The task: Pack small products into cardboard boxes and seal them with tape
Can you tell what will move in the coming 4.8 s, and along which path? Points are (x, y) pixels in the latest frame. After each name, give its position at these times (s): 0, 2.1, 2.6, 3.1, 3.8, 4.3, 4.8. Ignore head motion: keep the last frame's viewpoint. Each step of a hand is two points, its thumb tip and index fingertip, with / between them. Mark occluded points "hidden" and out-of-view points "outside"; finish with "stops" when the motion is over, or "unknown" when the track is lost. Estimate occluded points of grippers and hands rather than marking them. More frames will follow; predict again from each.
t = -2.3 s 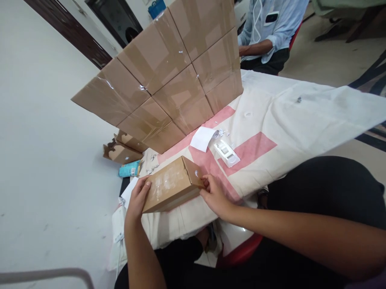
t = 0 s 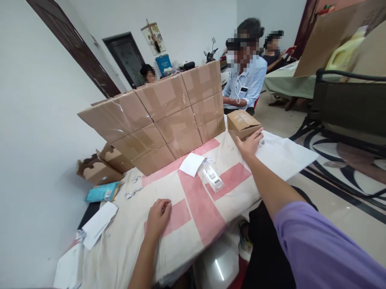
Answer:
long cardboard box: (243, 126) (224, 112) hidden hidden hidden hidden hidden
long cardboard box: (98, 172) (98, 172) (98, 172) (98, 172) (92, 169) (72, 170) (155, 198)
blue plastic packet: (103, 193) (103, 193) (103, 193) (103, 193) (99, 191) (100, 199) (103, 213)
right hand: (236, 138)/(261, 130) (223, 125)/(226, 124) (228, 129)/(228, 128) unknown

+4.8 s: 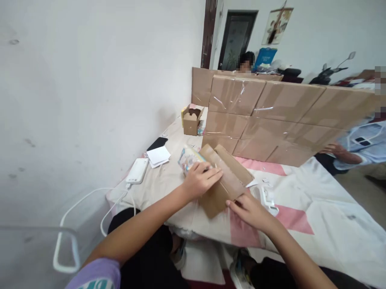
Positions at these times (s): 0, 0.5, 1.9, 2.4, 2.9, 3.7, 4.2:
long cardboard box: (224, 178) (229, 181) (205, 201) (215, 202) (214, 203) (208, 195) (204, 178)
blue plastic packet: (190, 160) (189, 199) hidden (204, 186) hidden hidden hidden
left hand: (216, 175)/(224, 172) (202, 191)/(205, 183) unknown
right hand: (227, 199)/(233, 208) (244, 202)/(252, 219) (226, 233)/(214, 215) (226, 225)/(219, 205) (239, 220)/(233, 198) (230, 201)/(235, 174) (288, 186)/(284, 192)

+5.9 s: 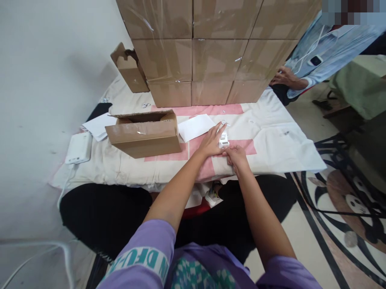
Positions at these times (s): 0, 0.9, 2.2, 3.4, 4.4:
long cardboard box: (146, 135) (146, 135) (146, 135) (132, 141) (130, 137)
strip of clear tape: hidden hidden (183, 155) (135, 123) hidden
left hand: (226, 148)/(226, 124) (227, 145)/(225, 128) (179, 155)/(181, 159) (134, 132)/(127, 128) (162, 169)/(162, 172)
right hand: (223, 144)/(233, 148) (230, 143)/(235, 145) (188, 157)/(188, 152) (152, 132)/(145, 125) (193, 135)/(196, 133)

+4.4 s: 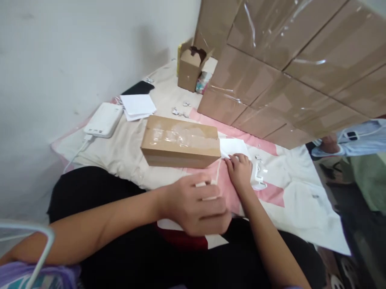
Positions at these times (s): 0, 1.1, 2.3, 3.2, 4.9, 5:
long cardboard box: (182, 143) (182, 143) (182, 143) (182, 143) hidden (183, 134)
white sticker sheet: (232, 149) hidden (221, 182) (219, 182) (220, 187) (220, 187)
left hand: (222, 210)/(218, 213) (210, 212)/(210, 211) (209, 205)/(216, 193) (208, 206)/(216, 193) unknown

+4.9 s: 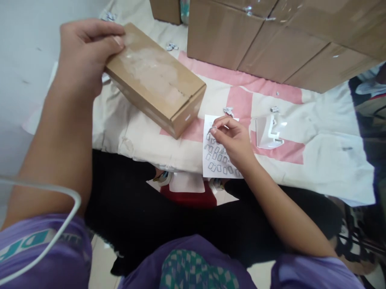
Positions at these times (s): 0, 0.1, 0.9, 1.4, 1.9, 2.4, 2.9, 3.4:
long cardboard box: hidden (166, 88) (170, 93) (169, 92) (173, 96) (180, 102) (184, 104) (187, 107)
white sticker sheet: (220, 149) (220, 149) (219, 153) (332, 95) (300, 98) (306, 79) (306, 79) hidden
right hand: (210, 129)/(215, 131) (200, 132)/(207, 134) (235, 133)/(235, 129) (350, 109)/(341, 123) (301, 105)/(285, 93) (259, 104)/(256, 94) (240, 119)/(235, 114) unknown

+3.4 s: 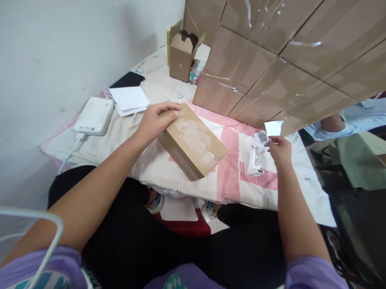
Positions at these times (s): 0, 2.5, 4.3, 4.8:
long cardboard box: (193, 141) (312, 138) stops
cardboard box with notched flaps: (184, 53) (184, 53) (162, 3) outside
yellow product box: (168, 47) hidden outside (178, 33)
left hand: (178, 114)/(180, 110) (189, 136)/(191, 133) (144, 12)/outside unknown

